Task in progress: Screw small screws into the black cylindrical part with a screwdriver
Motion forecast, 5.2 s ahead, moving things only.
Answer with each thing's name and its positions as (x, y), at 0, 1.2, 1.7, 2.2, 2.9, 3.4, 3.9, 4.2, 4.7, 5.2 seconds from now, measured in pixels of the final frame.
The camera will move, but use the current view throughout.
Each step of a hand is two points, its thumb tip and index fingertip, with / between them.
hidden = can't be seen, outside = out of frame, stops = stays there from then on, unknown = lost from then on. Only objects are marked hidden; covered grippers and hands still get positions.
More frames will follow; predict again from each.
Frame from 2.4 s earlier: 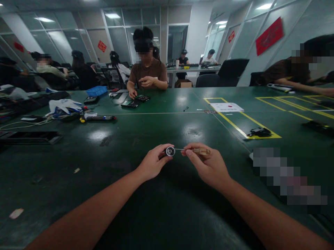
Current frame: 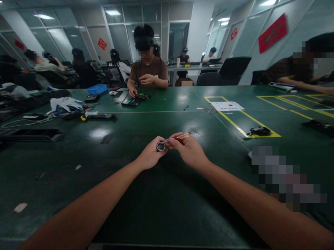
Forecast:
black cylindrical part with silver rim: (161, 146) (168, 144) stops
small screwdriver with clear amber handle: (177, 138) (187, 134) (186, 135) (186, 136) (187, 133) (187, 135) (185, 137) (185, 136) (185, 137) (185, 134)
left hand: (168, 150)/(166, 145) (171, 150)/(173, 141) stops
right hand: (170, 139)/(168, 141) (180, 133)/(179, 135) (179, 137)/(175, 140) (178, 138)/(175, 140) (178, 134)/(179, 135) (178, 136)/(177, 138) (178, 139)/(173, 142) (178, 138)/(174, 142) (179, 140)/(174, 142) (179, 137)/(177, 139)

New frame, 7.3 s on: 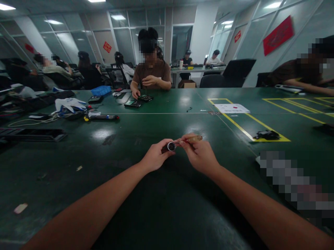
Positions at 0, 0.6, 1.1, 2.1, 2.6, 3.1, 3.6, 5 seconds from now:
small screwdriver with clear amber handle: (189, 140) (189, 140) (189, 141) (189, 135) (189, 137) (188, 141) (189, 136) (177, 151)
right hand: (182, 141)/(177, 145) (183, 142)/(178, 144) (182, 142)/(177, 144) (182, 139)/(181, 141) (182, 140)/(180, 142) (181, 143)/(177, 147) (182, 138)/(183, 138) (175, 152)/(174, 154)

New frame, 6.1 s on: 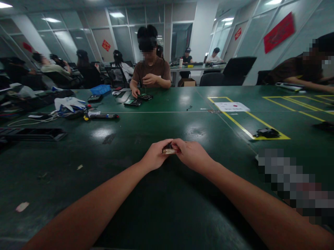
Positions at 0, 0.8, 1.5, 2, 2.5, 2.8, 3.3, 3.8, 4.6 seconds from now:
black cylindrical part with silver rim: (169, 146) (167, 142) (163, 139) (165, 141) (166, 149) (166, 150) (160, 140) (162, 140) (167, 145)
small screwdriver with clear amber handle: (174, 151) (175, 156) (183, 144) (191, 154) (193, 154) (194, 154) (191, 154) (207, 158) (207, 158)
left hand: (174, 151)/(179, 143) (170, 147)/(172, 138) (167, 142)/(168, 136) (170, 146)/(171, 138) (175, 159)/(172, 148) (172, 164)/(173, 147) (162, 144)/(165, 136) (164, 145)/(168, 136) (166, 149)/(173, 143)
right hand: (177, 149)/(174, 147) (177, 152)/(175, 150) (183, 149)/(184, 146) (194, 156)/(194, 157) (194, 156)/(195, 157) (195, 156)/(195, 157) (194, 156)/(192, 156) (173, 155)/(171, 154) (174, 160)/(171, 161)

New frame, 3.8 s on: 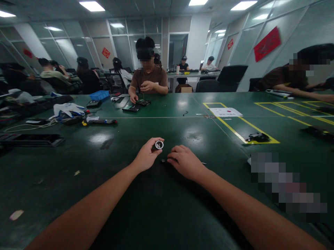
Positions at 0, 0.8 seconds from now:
left hand: (161, 150)/(164, 141) (162, 153)/(169, 147)

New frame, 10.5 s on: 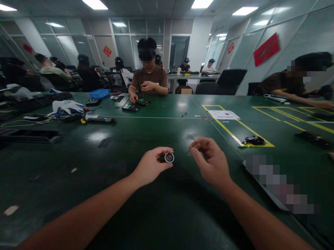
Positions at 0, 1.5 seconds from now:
right hand: (193, 148)/(194, 145) (190, 155)/(194, 147)

